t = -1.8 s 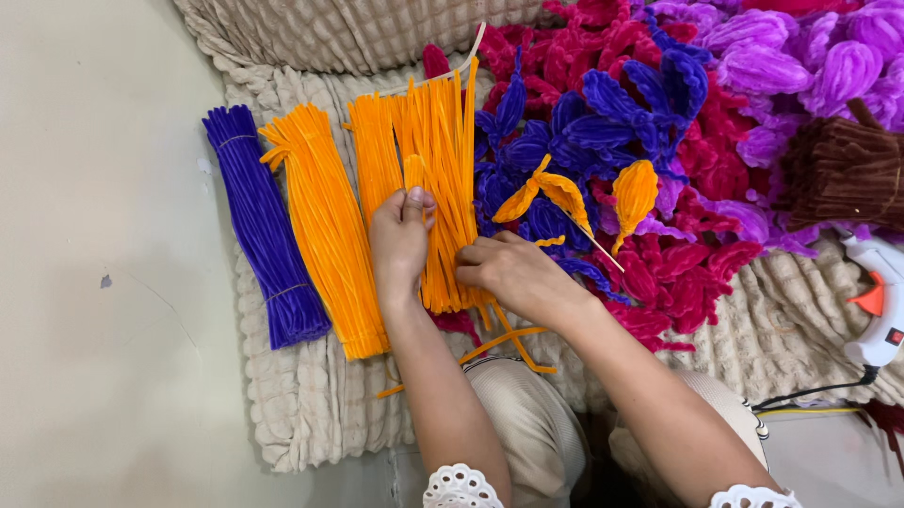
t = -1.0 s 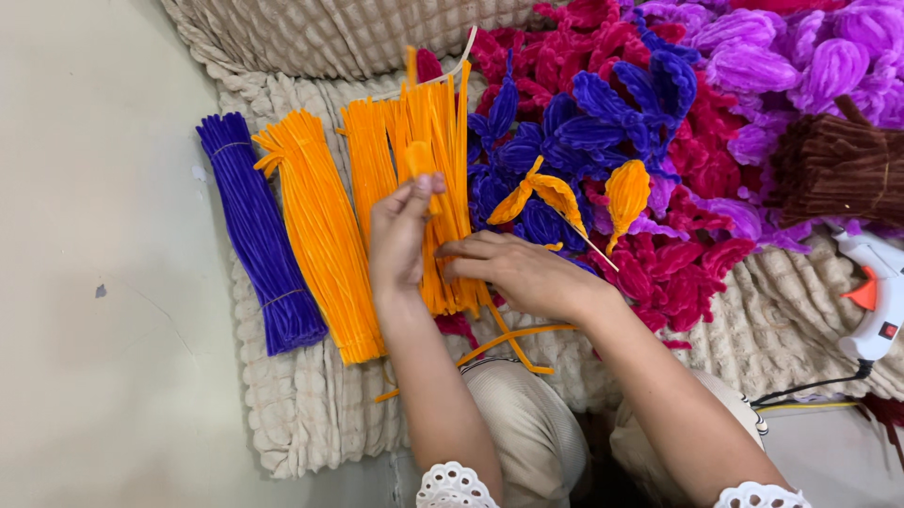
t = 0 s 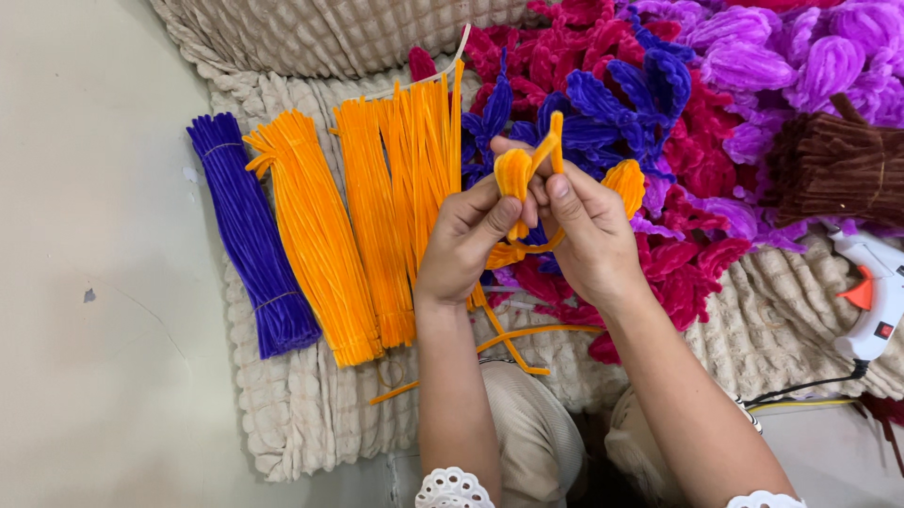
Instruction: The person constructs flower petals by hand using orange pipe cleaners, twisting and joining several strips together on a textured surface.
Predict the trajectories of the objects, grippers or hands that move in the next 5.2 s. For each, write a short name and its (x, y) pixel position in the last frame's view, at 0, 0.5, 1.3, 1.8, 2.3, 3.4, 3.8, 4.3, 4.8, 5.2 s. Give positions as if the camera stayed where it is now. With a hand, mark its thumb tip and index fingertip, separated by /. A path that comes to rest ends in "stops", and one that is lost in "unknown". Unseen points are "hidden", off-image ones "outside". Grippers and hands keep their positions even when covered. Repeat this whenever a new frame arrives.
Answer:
folded orange pipe cleaner petal: (514, 178) (548, 185) (521, 156) (489, 161) (464, 165) (389, 172) (380, 170) (453, 158) (464, 167) (493, 190)
single orange pipe cleaner: (545, 152) (567, 133) (541, 170) (538, 219) (528, 224) (491, 234) (486, 229) (517, 215) (553, 171) (543, 201)
left hand: (518, 194)/(538, 220) (552, 201)/(570, 207) (533, 176)/(546, 171) (509, 178)/(536, 176) (483, 188)/(507, 190) (413, 193)/(441, 189) (403, 189)/(427, 182) (474, 177)/(497, 173) (476, 182)/(507, 190) (501, 209)/(522, 225)
right hand: (553, 175)/(511, 180) (563, 158)/(527, 163) (543, 183)/(528, 197) (546, 197)/(520, 235) (537, 237)/(512, 238) (539, 280)/(515, 280) (535, 271)/(522, 284) (519, 219)/(505, 206) (565, 190)/(567, 191) (557, 219)/(570, 211)

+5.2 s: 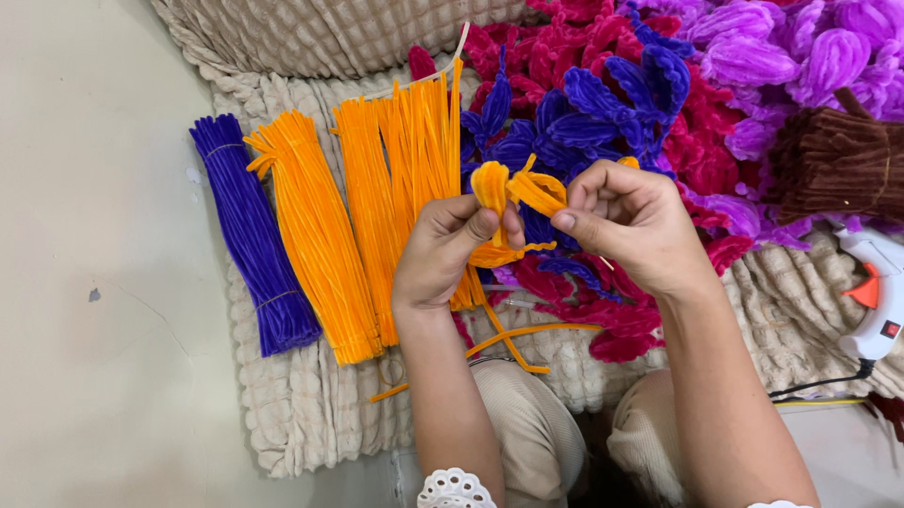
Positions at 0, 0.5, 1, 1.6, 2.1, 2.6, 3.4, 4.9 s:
folded orange pipe cleaner petal: (490, 189) (518, 217) (510, 199) (543, 215) (528, 210) (524, 202) (571, 218) (529, 230)
single orange pipe cleaner: (541, 199) (556, 213) (550, 188) (553, 178) (551, 179) (540, 164) (675, 120) (480, 177)
left hand: (498, 207)/(519, 224) (518, 230)/(527, 250) (513, 211)/(524, 232) (541, 234)/(550, 248) (529, 223)/(538, 243) (528, 211)/(536, 236) (562, 235)/(559, 264) (517, 190)/(528, 188)
right hand: (555, 217)/(568, 209) (571, 209)/(584, 198) (600, 177)/(570, 158) (564, 200)/(565, 196) (550, 220)/(561, 207) (549, 200)/(544, 195) (674, 129)/(658, 147) (533, 217)/(507, 244)

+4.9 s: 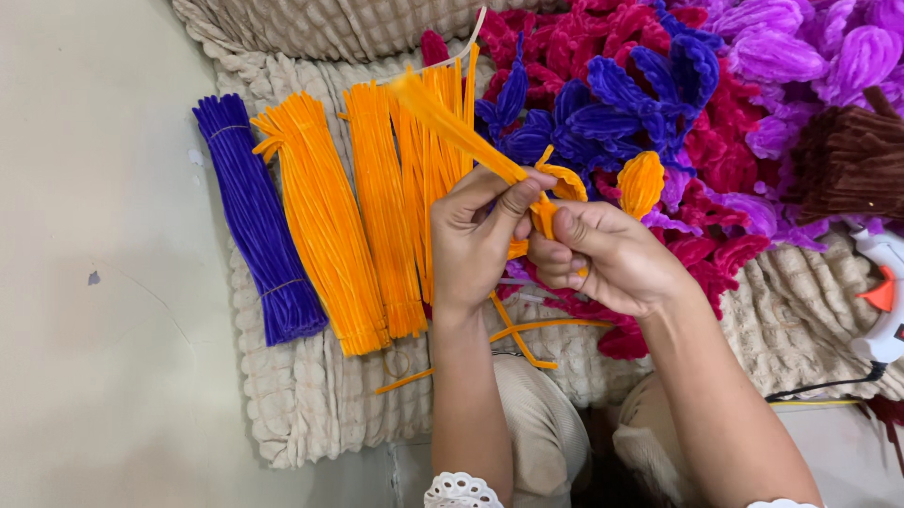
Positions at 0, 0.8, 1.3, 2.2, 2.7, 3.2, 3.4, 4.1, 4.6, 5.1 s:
folded orange pipe cleaner petal: (548, 223) (555, 238) (557, 223) (562, 196) (571, 217) (584, 226) (576, 225) (569, 189) (534, 208) (480, 206)
single orange pipe cleaner: (501, 167) (510, 191) (525, 158) (518, 153) (537, 186) (558, 200) (552, 188) (567, 152) (538, 166) (464, 161)
left hand: (541, 180)/(552, 179) (545, 221)/(544, 208) (565, 164)/(554, 177) (544, 176)/(542, 175) (534, 186)/(534, 178) (569, 207)/(580, 202) (566, 207)/(562, 207) (489, 156)/(489, 142) (545, 166)/(544, 155) (465, 162)/(469, 163)
right hand: (552, 209)/(524, 236) (551, 225)/(541, 264) (573, 171)/(564, 178) (569, 192)/(555, 223) (573, 212)/(561, 247) (589, 213)/(589, 254) (579, 213)/(577, 256) (574, 174)/(540, 172) (540, 185)/(541, 155) (546, 200)/(542, 186)

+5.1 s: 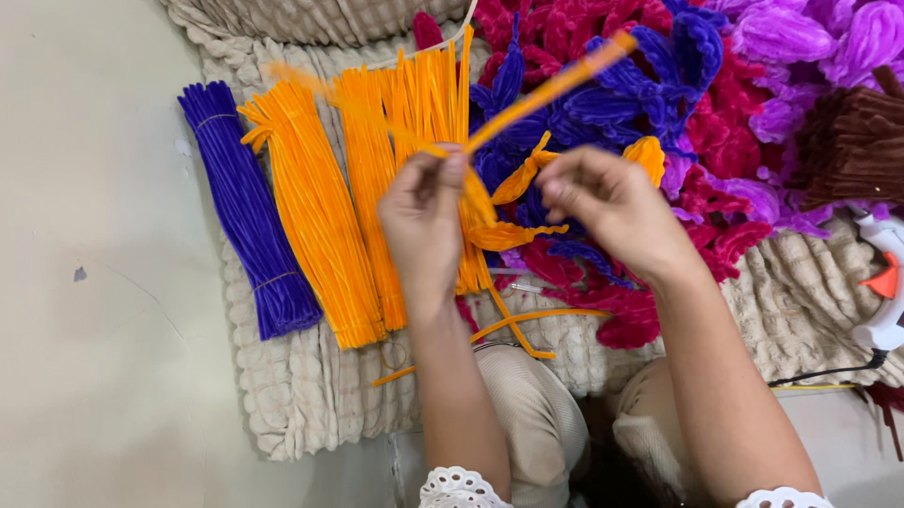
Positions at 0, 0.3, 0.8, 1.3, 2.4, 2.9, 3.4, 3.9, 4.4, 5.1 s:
folded orange pipe cleaner petal: (477, 198) (450, 199) (463, 208) (470, 234) (486, 255) (501, 238) (515, 221) (527, 227) (533, 228) (542, 230)
single orange pipe cleaner: (460, 151) (410, 155) (439, 156) (477, 180) (506, 190) (512, 201) (537, 184) (562, 177) (576, 170) (545, 166)
thin wooden stick: hidden hidden (603, 206) (632, 109) hidden (552, 282) (576, 233) (597, 188) (597, 174) (574, 166)
left hand: (461, 152)/(465, 153) (408, 160)/(415, 152) (438, 163)/(444, 160) (470, 186)/(474, 185) (503, 187)/(508, 192) (507, 186)/(514, 190) (547, 188)/(545, 190) (566, 193)/(577, 182) (576, 197)/(572, 200) (546, 168)/(545, 182)
right hand: (545, 190)/(541, 176) (590, 221)/(583, 211) (596, 200)/(578, 191) (654, 133)/(650, 125) (670, 219)/(637, 228) (576, 269)/(569, 298) (618, 235)/(577, 247) (642, 202)/(616, 211) (625, 178)/(605, 180) (606, 175)/(581, 194)

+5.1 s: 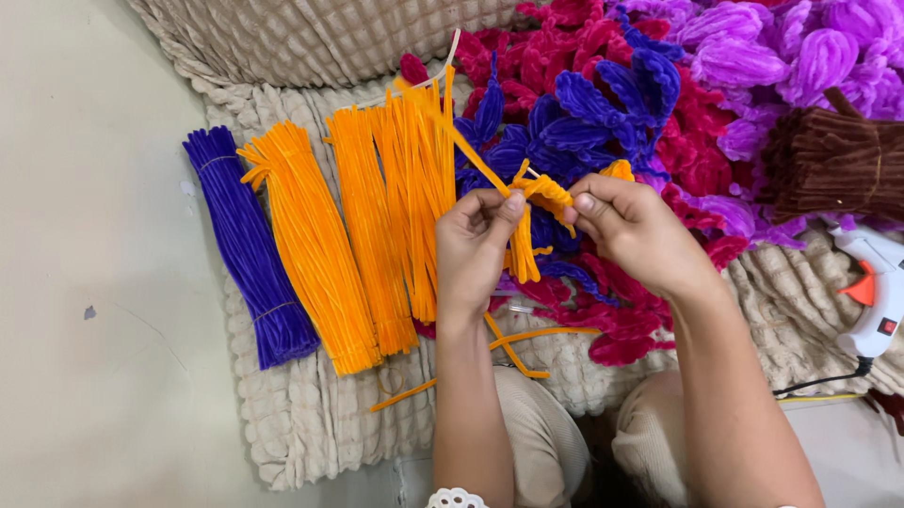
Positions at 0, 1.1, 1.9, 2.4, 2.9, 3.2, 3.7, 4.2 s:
folded orange pipe cleaner petal: (523, 251) (509, 260) (505, 244) (502, 248) (434, 237) hidden hidden hidden
single orange pipe cleaner: (523, 190) (507, 209) (499, 198) (499, 200) (412, 193) (525, 207) (543, 210) (497, 229)
thin wooden stick: (551, 189) (534, 228) (522, 209) (523, 224) (525, 214) (585, 149) (630, 126) (553, 257)
left hand: (522, 193)/(523, 206) (507, 210)/(514, 203) (495, 193)/(502, 189) (504, 189)/(513, 186) (405, 191)/(403, 164) (498, 217)/(502, 214) (515, 237)/(525, 230) (459, 212)/(463, 210)
right hand: (582, 196)/(559, 215) (557, 232)/(534, 247) (526, 225)/(535, 212) (535, 222)/(514, 242) (552, 236)/(534, 218) (606, 176)/(588, 151) (630, 151)/(628, 136) (581, 271)/(579, 281)

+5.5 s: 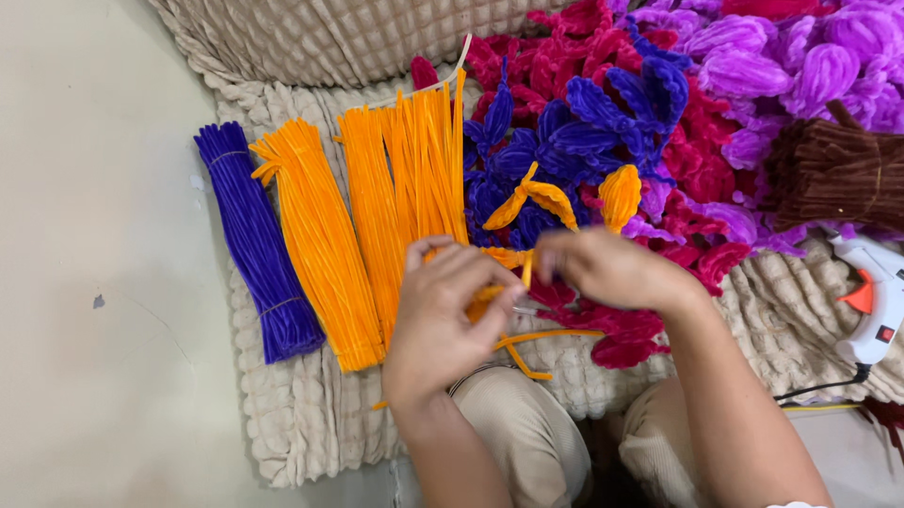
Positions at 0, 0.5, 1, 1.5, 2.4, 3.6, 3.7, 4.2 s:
folded orange pipe cleaner petal: (484, 299) (519, 285) (509, 274) (515, 261) (481, 282) (481, 294) (482, 303) (482, 287)
single orange pipe cleaner: (525, 275) (549, 250) (556, 267) (558, 235) (513, 218) (517, 248) (521, 257) (502, 245)
thin wooden stick: hidden (544, 209) (564, 268) (562, 233) (523, 211) (522, 248) (524, 259) (504, 244)
left hand: (522, 293)/(517, 293) (550, 285)/(545, 284) (542, 271)/(540, 267) (550, 261)/(549, 258) (512, 238)/(513, 229) (511, 249)/(508, 244) (516, 254)/(516, 237) (499, 237)/(503, 224)
right hand: (556, 262)/(538, 278) (564, 215)/(545, 235) (578, 260)/(571, 296) (584, 226)/(570, 245) (549, 220)/(542, 239) (542, 246)/(521, 269) (541, 251)/(528, 278) (521, 246)/(505, 268)

